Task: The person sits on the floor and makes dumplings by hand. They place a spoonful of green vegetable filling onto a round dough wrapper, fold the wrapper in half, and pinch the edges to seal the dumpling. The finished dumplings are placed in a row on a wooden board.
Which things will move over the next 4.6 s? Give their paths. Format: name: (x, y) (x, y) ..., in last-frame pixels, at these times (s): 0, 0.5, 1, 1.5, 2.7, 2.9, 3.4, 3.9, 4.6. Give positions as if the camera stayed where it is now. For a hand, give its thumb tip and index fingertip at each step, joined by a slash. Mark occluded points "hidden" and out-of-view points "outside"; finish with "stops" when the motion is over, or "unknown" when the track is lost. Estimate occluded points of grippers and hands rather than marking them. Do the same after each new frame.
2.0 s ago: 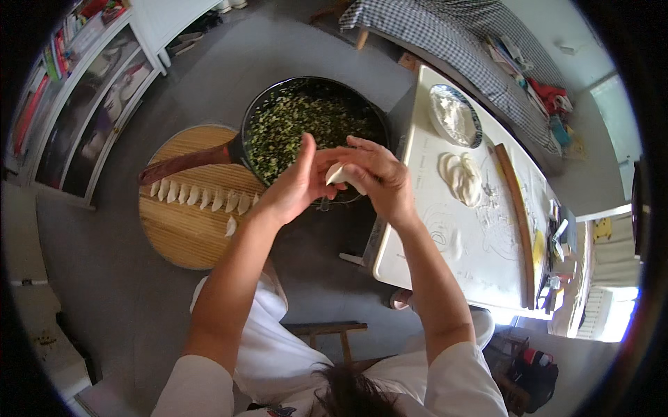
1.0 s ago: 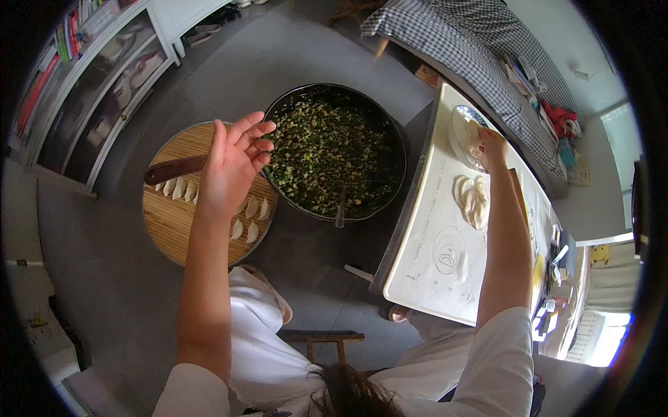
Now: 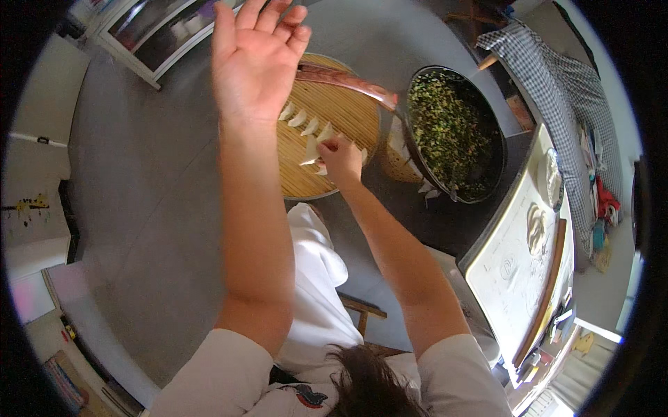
dough wrapper / dumpling: hidden hidden hidden hidden (434, 122) (429, 126) (422, 127) (435, 138) (439, 141)
metal spoon: (453, 182) (453, 182) (453, 182) (453, 182) (450, 194) (458, 184) (479, 154) (496, 157) (510, 167)
left hand: (229, 14)/outside (268, 12)/outside (313, 8)/(359, 6) (444, 83)/(457, 92) (434, 108)/(443, 110) (421, 105)/(438, 112) (409, 106)/(427, 113) (424, 118)/(439, 122) (428, 121)/(443, 126)
right hand: (319, 147)/(320, 149) (314, 157)/(319, 160) (411, 178)/(402, 175) (539, 237)/(541, 230) (445, 201)/(440, 188) (458, 184)/(457, 178) (487, 150)/(475, 150) (510, 164)/(498, 161) (514, 179)/(507, 170)

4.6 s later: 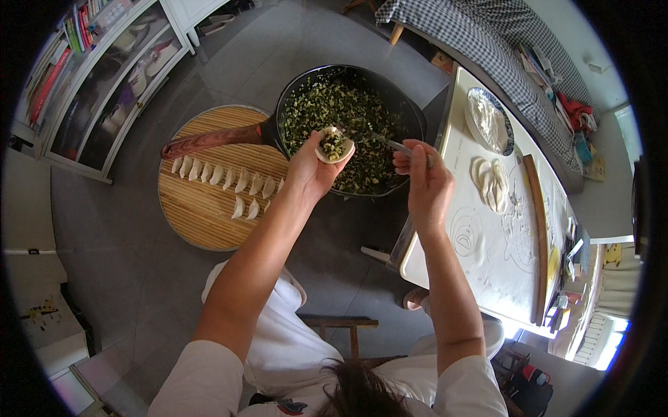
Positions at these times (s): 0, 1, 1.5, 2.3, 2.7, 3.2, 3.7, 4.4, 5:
dough wrapper / dumpling: (334, 146) (337, 151) (334, 150) (339, 154) (341, 155) (340, 153) (339, 154) (342, 163) (344, 168)
metal spoon: (387, 143) (376, 145) (380, 155) (363, 192) stops
left hand: (313, 133)/(333, 129) (316, 134)/(337, 131) (314, 134)/(338, 135) (320, 138)/(345, 138) (331, 139)/(346, 138) (328, 136)/(346, 137) (322, 136)/(344, 139) (339, 141)/(355, 147) (336, 136)/(358, 156)
right hand: (415, 150)/(406, 143) (410, 166)/(401, 157) (389, 167)/(388, 158) (353, 162)/(352, 155) (359, 155)/(358, 148) (376, 155)/(371, 145) (374, 162)/(369, 146) (361, 173)/(361, 161) (356, 160)/(358, 151)

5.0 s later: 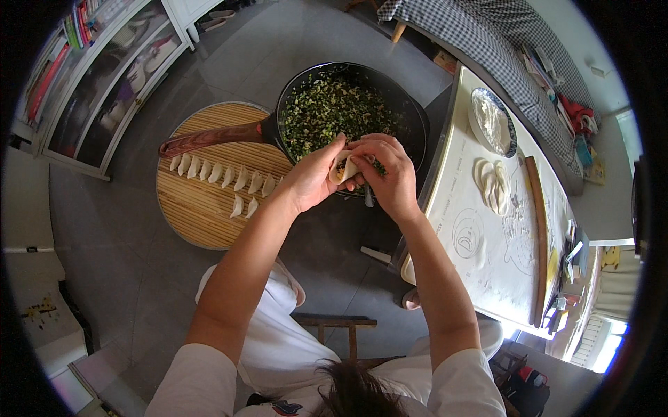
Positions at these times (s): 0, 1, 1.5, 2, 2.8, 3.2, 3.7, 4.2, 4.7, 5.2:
dough wrapper / dumpling: (345, 168) (346, 143) (345, 150) (343, 158) (349, 161) (350, 161) (350, 164) (354, 178) (358, 145) (362, 151)
left hand: (338, 135)/(361, 156) (347, 152)/(357, 129) (355, 161)/(359, 150) (355, 166)/(358, 152) (352, 177)/(363, 160) (360, 178)/(366, 168) (357, 178)/(361, 173) (359, 177)/(366, 170) (354, 141)/(365, 143) (358, 145)/(363, 161)
right hand: (358, 160)/(360, 151) (355, 151)/(364, 112) (352, 153)/(350, 124) (353, 162)/(350, 147) (348, 173)/(348, 147) (354, 165)/(351, 148) (349, 166)/(348, 150) (343, 167)/(348, 141) (379, 138)/(368, 115) (368, 147)/(355, 128)

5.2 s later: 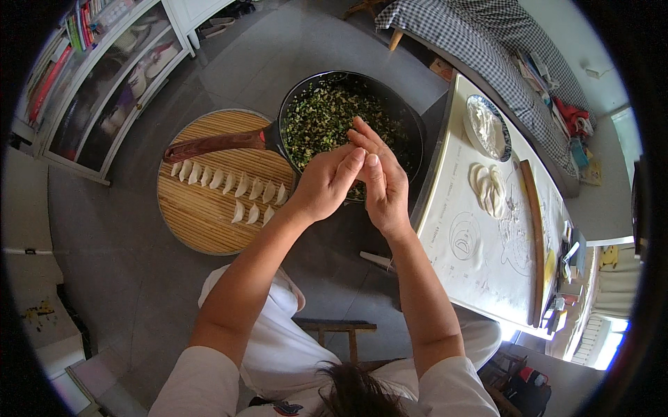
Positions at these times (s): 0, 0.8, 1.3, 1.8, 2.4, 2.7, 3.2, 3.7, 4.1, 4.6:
dough wrapper / dumpling: (362, 157) (361, 172) (388, 190) (515, 218) (521, 210) (297, 197) (231, 211) (224, 207) stops
left hand: (359, 152)/(363, 167) (327, 127)/(373, 165) (338, 134)/(375, 158) (313, 124)/(347, 141) (208, 93)/(256, 86) (107, 132)/(143, 99) (97, 150)/(121, 119) (112, 134)/(140, 106) (212, 96)/(242, 87) (305, 108)/(327, 113)
right hand: (368, 154)/(356, 136) (354, 171)/(360, 141) (404, 186)/(401, 176) (520, 218)/(519, 217) (527, 214)/(524, 207) (326, 183)/(319, 180) (234, 203)/(241, 204) (236, 199)/(242, 202) (485, 168)/(484, 163) (501, 183)/(501, 182)

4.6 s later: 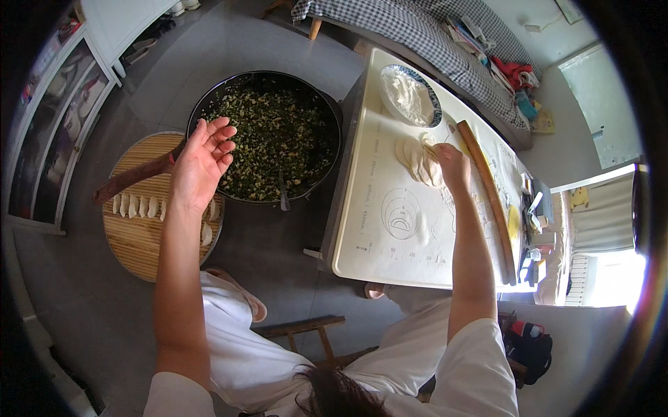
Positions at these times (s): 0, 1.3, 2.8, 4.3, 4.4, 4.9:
dough wrapper / dumpling: (429, 148) (217, 158) (250, 160) (247, 170) (249, 166) (249, 162)
metal spoon: (283, 191) (284, 201) (246, 175) (257, 210) stops
left hand: (200, 122)/(225, 121) (213, 143)/(228, 135) (228, 149)/(247, 139) (235, 151)/(255, 143) (233, 150)/(254, 142) (232, 149)/(250, 144)
right hand: (437, 149)/(438, 148) (295, 187)/(287, 185) (273, 199)/(265, 182) (255, 181)/(249, 152) (257, 182)/(252, 151) (276, 180)/(264, 167)

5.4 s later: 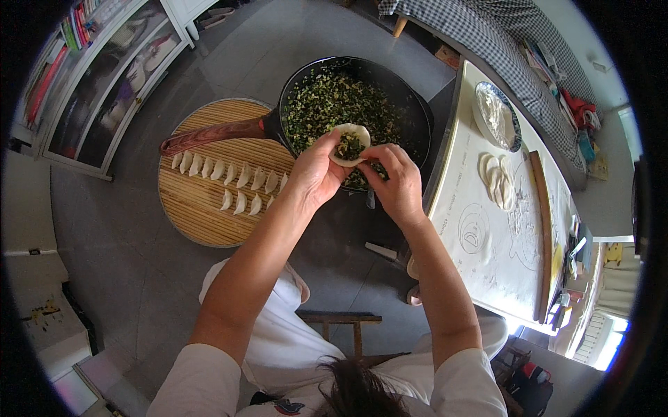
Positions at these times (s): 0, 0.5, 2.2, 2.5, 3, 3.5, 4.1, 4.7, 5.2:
dough wrapper / dumpling: (349, 145) (358, 151) (357, 141) (361, 144) (358, 153) (355, 154) (358, 160) (360, 170) (362, 179)
left hand: (336, 128)/(352, 127) (354, 138)/(369, 138) (361, 151)/(367, 126) (364, 154)/(370, 131) (363, 163)/(366, 131) (366, 169)/(372, 152) (364, 172)/(373, 160) (362, 173)/(371, 166) (363, 171)/(366, 173)
right hand: (366, 166)/(369, 155) (369, 154)/(370, 144) (367, 142)/(376, 108) (366, 146)/(378, 109) (358, 157)/(359, 127) (363, 160)/(362, 141) (357, 164)/(356, 145) (358, 167)/(356, 147) (358, 157)/(355, 149)

